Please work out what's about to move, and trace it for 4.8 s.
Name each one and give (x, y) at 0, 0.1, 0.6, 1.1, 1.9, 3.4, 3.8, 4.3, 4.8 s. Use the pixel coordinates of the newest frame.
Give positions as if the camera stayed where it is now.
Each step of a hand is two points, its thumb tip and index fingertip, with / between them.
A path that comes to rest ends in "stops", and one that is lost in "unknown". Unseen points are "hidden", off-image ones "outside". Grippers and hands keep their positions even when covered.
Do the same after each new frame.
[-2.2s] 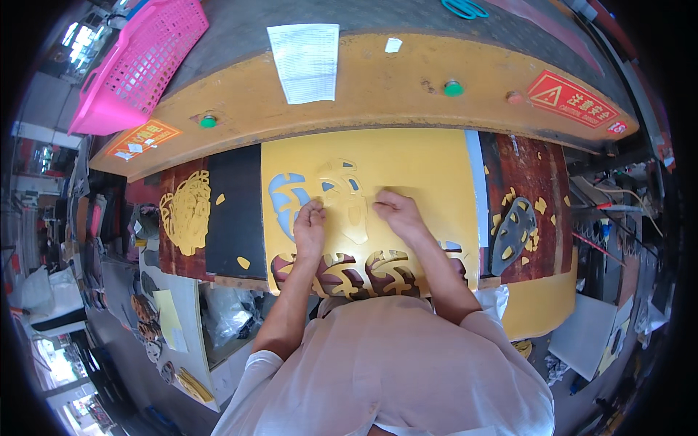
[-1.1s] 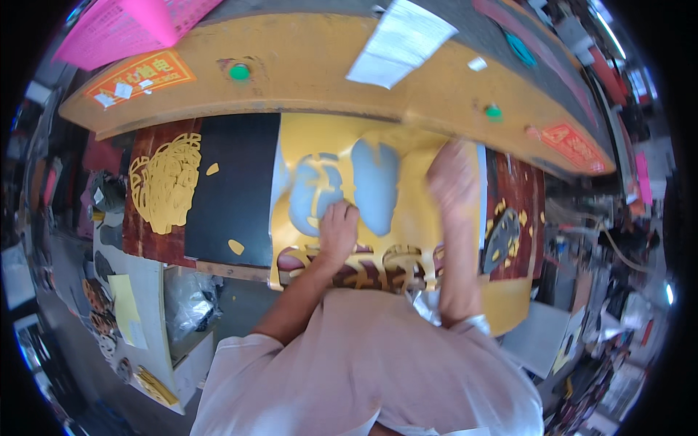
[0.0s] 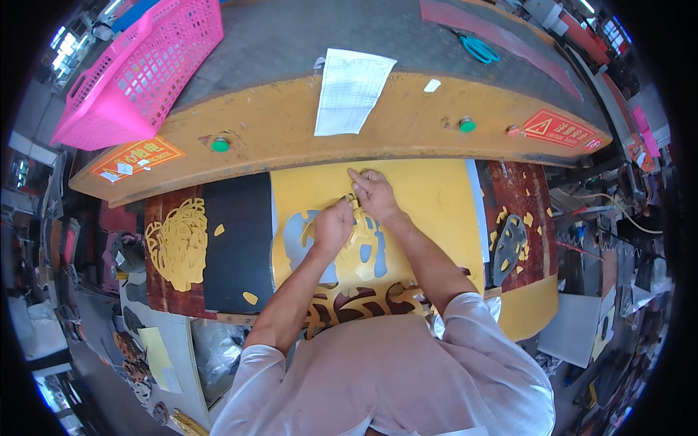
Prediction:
left hand: (358, 217)/(354, 223) (377, 258)/(375, 257) (327, 217)/(335, 213) (340, 221)/(340, 223) (353, 231)/(353, 231) (363, 254)/(364, 254) (344, 255)/(347, 257) (345, 257)/(348, 262) (348, 263)/(355, 263)
right hand: (355, 187)/(349, 177) (357, 191)/(350, 183) (362, 204)/(358, 194) (376, 248)/(374, 241) (361, 257)/(365, 234) (364, 249)/(366, 246) (351, 243)/(355, 239) (348, 248)/(346, 241) (357, 218)/(357, 219)

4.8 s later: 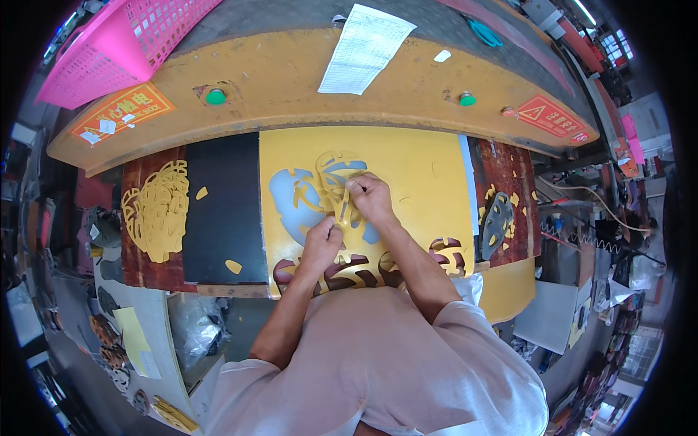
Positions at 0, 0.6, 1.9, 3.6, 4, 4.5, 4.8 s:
dark metal cutting die: (496, 223) (496, 223) (496, 223) (498, 212) stops
yellow perforated shoe upper cutout: (341, 199) (334, 223) (169, 175) hidden hidden hidden hidden
left hand: (338, 230)/(345, 231) (316, 238)/(323, 237) (157, 205)/(162, 194) (376, 214)/(370, 194) (428, 206)/(424, 185) (397, 235)/(393, 224) (389, 265)/(396, 245)
right hand: (348, 184)/(349, 185) (380, 184)/(379, 175) (386, 205)/(394, 213) (485, 224)/(495, 216) (481, 226)/(488, 219) (472, 224)/(493, 213) (476, 221)/(493, 209)

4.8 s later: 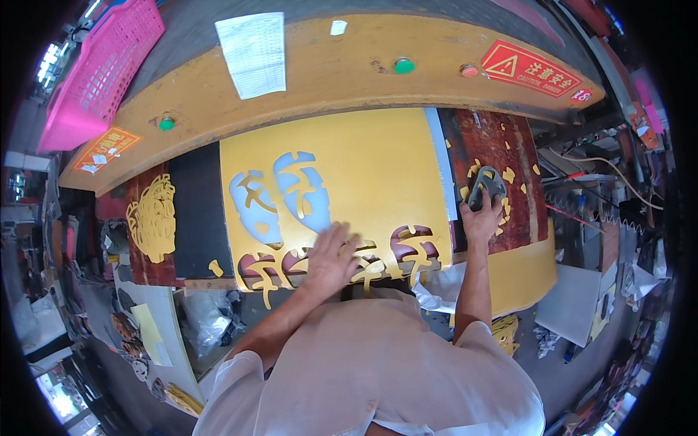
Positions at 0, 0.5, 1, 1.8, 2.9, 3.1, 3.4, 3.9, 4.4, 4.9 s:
dark metal cutting die: (485, 189) (479, 188) (369, 170) (352, 136) (352, 136) (352, 136) (352, 136) (352, 136) (361, 192) (398, 191)
large yellow leather sheet: (336, 194) (336, 194) (336, 194) (334, 156) (330, 152) (330, 154) (332, 158) (335, 201) stops
sliding press table with black cutting board: (196, 214) (196, 214) (196, 214) (195, 181) (191, 173) (195, 176) (197, 178) (197, 220) stops
left hand: (355, 258)/(359, 237) (353, 233)/(352, 208) (338, 236)/(333, 219) (262, 206)/(258, 207) (256, 167)/(252, 166) (258, 175)/(254, 175) (255, 199)/(254, 198) (344, 227)/(340, 227) (347, 253)/(345, 253) (378, 240)/(374, 231)
right hand: (464, 205)/(485, 190) (464, 209)/(480, 194) (357, 202)/(362, 178) (408, 158)/(411, 155) (393, 147)/(398, 147) (395, 154)/(401, 155) (410, 177)/(413, 173) (392, 233)/(395, 229) (347, 226)/(355, 195) (398, 203)/(397, 178)

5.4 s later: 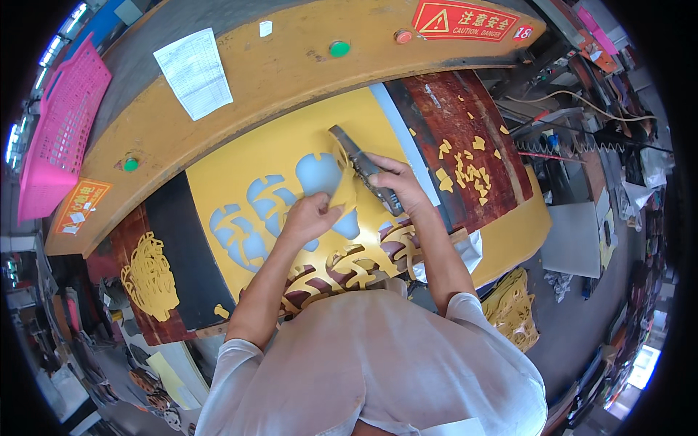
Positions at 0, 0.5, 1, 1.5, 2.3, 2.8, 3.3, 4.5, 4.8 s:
dark metal cutting die: (365, 170) (449, 140) (448, 169) stops
yellow perforated shoe upper cutout: (347, 187) (333, 194) (340, 181) (346, 192) (310, 211) (314, 197) (323, 190) (317, 208) (309, 199)
left hand: (339, 202)/(335, 204) (331, 191)/(335, 189) (351, 183)/(347, 180) (358, 193)/(354, 198) (316, 209)/(330, 220) (300, 156)/(309, 164) (330, 197)/(334, 186) (336, 230)/(333, 231) (257, 172)/(260, 172)
right hand: (372, 180)/(363, 157) (441, 158)/(451, 142) (356, 169)/(351, 159) (361, 157)/(359, 152) (368, 149)/(367, 145) (360, 154)/(360, 153) (361, 153)/(360, 153) (352, 137)/(358, 142) (353, 138)/(358, 143)

